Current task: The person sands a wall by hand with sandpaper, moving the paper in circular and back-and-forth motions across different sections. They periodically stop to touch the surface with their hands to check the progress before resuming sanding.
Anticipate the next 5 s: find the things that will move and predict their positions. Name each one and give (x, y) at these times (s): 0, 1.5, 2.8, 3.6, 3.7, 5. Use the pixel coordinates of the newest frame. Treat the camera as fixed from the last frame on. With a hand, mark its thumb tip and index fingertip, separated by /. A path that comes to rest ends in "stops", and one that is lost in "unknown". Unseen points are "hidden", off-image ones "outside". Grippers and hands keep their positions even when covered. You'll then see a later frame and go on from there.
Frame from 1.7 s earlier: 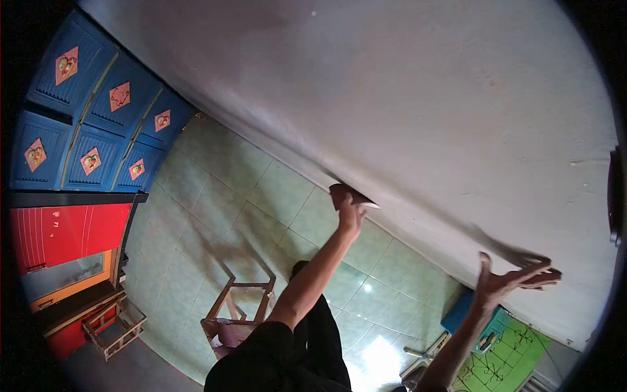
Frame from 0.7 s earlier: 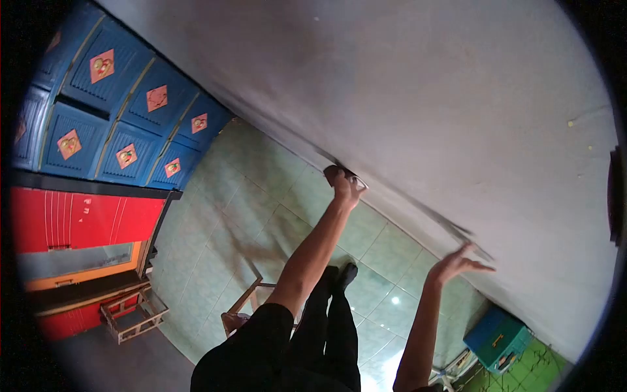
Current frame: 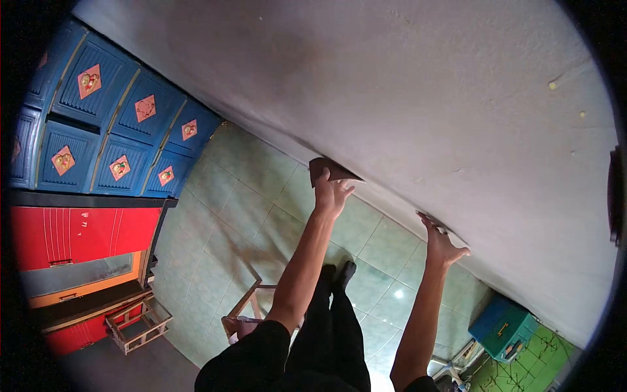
dark reddish-brown sandpaper sheet: (330, 171) (339, 177) (343, 179) (356, 177) (352, 167) (245, 32)
left hand: (328, 163)/(343, 159) (344, 169)/(352, 166) (344, 171)/(352, 168) (359, 172)/(352, 163) (361, 162)/(344, 150) (269, 52)/outside

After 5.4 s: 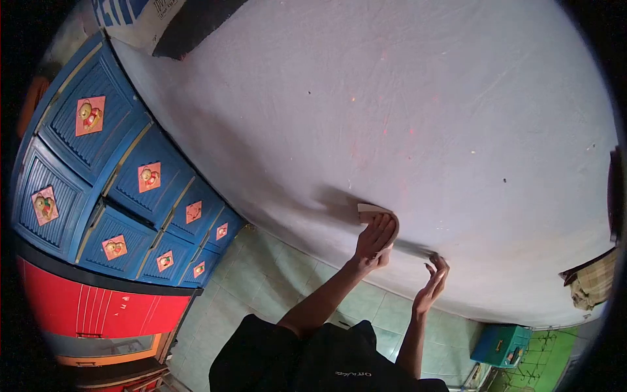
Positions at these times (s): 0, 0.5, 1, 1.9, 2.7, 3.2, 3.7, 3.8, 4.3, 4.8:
dark reddish-brown sandpaper sheet: (380, 221) (370, 217) (375, 206) (339, 285) (339, 252) (349, 259) (353, 264) (361, 269) (365, 272) (359, 271)
left hand: (388, 239)/(391, 220) (376, 235)/(381, 215) (379, 225)/(389, 207) (312, 263)/(313, 252) (282, 198)/(289, 191) (308, 219)/(313, 212) (338, 244)/(345, 248) stops
right hand: (444, 270)/(437, 255) (441, 265)/(432, 258) (438, 266)/(433, 255) (341, 285)/(341, 279) (348, 254)/(347, 242) (356, 263)/(359, 255) (359, 265)/(361, 260) (367, 271)/(368, 264) (372, 273)/(374, 266) (367, 273)/(368, 266)

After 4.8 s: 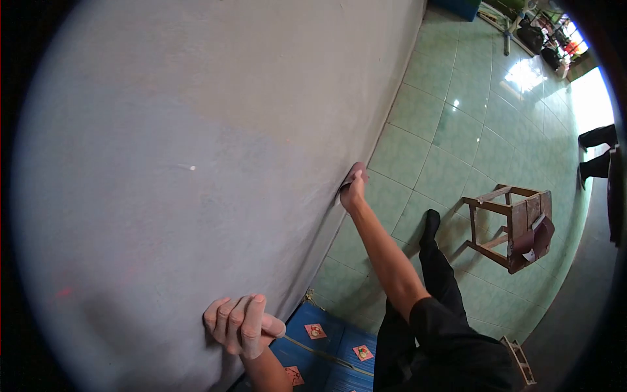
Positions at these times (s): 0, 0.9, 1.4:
dark reddish-brown sandpaper sheet: (354, 177) (355, 159) (359, 152)
right hand: (356, 166)/(346, 162) (358, 150)/(349, 149) (356, 145)/(350, 143)

